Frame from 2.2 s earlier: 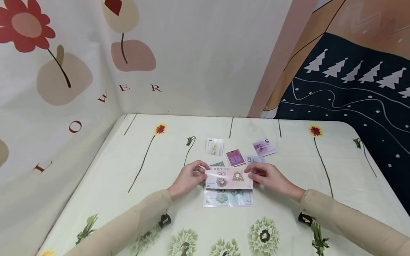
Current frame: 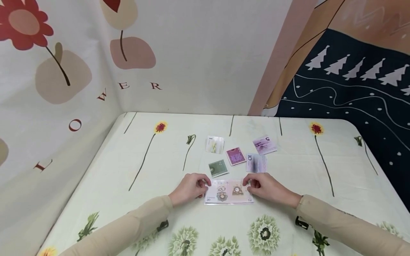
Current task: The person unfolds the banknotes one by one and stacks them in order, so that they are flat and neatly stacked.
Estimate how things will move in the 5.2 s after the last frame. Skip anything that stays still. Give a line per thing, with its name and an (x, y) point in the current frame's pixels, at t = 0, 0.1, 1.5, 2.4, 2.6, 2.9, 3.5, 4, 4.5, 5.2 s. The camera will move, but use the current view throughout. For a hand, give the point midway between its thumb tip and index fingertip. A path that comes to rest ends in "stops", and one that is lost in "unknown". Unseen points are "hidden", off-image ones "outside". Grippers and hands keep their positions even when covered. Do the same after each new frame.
blue-lilac 10 banknote: (256, 164) (256, 164) (256, 164) (256, 164) (256, 164) (256, 166) (258, 166) (258, 170) (260, 155) (257, 157)
left hand: (203, 189) (203, 190) (208, 172) (226, 156) (234, 157) (246, 158) (250, 161) (250, 160) (250, 150) (255, 157)
right hand: (241, 188) (241, 189) (259, 171) (261, 165) (261, 165) (260, 164) (261, 164) (261, 163) (260, 153) (256, 155)

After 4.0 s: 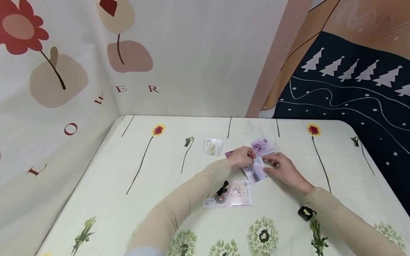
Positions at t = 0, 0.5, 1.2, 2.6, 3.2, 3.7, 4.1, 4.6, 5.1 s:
blue-lilac 10 banknote: (255, 171) (257, 158) (256, 159) (247, 158) (240, 157) (234, 160) (232, 163) (229, 174) (227, 185)
left hand: (248, 162) (248, 152) (252, 159) (220, 153) (212, 155) (207, 157) (205, 161) (203, 170) (201, 183)
right hand: (259, 164) (258, 155) (253, 157) (263, 152) (256, 154) (249, 157) (247, 161) (244, 171) (241, 182)

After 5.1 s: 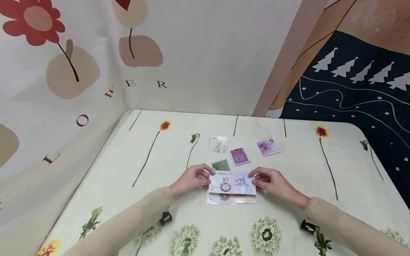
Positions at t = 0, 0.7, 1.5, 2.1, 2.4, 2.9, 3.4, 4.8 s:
blue-lilac 10 banknote: (232, 183) (232, 191) stops
left hand: (206, 179) (207, 188) (207, 189) (206, 188) (207, 188) (214, 177) (224, 170) (247, 147)
right hand: (246, 181) (244, 188) (243, 190) (243, 190) (244, 190) (249, 177) (259, 164) (265, 150)

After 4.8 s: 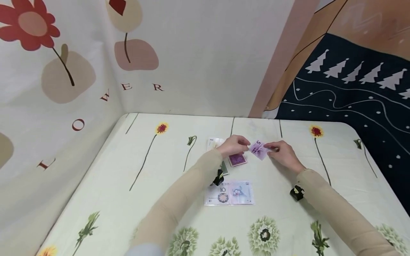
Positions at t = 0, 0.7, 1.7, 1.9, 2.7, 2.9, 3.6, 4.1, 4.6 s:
purple 5 banknote: (259, 150) (259, 150) (261, 152) (261, 153) (255, 152) (255, 151) (246, 146) (240, 146) (239, 151)
left hand: (244, 148) (249, 146) (255, 150) (256, 152) (251, 147) (250, 147) (230, 139) (216, 139) (216, 147)
right hand: (262, 150) (261, 151) (261, 145) (261, 147) (251, 152) (249, 152) (256, 148) (254, 150) (253, 151)

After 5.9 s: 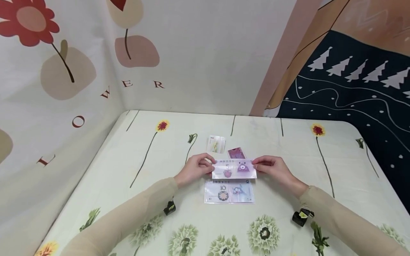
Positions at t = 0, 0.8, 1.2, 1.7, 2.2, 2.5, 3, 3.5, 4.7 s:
purple 5 banknote: (234, 169) (230, 187) (230, 191) stops
left hand: (208, 167) (205, 186) (207, 190) (206, 189) (206, 189) (205, 189) (206, 176) (201, 153) (208, 142)
right hand: (248, 166) (244, 183) (243, 186) (242, 187) (242, 187) (242, 188) (240, 178) (234, 165) (217, 151)

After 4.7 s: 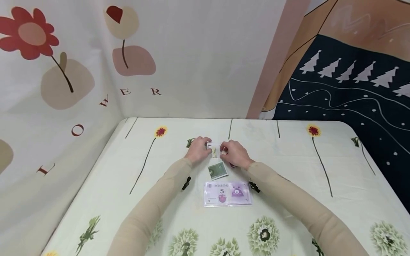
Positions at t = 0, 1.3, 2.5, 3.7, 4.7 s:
pale yellow-green 1 banknote: (215, 150) (216, 148) (222, 151) (226, 149) (231, 152)
left hand: (206, 146) (209, 143) (216, 146) (210, 146) (207, 151)
right hand: (215, 154) (216, 147) (218, 148) (234, 146) (243, 149)

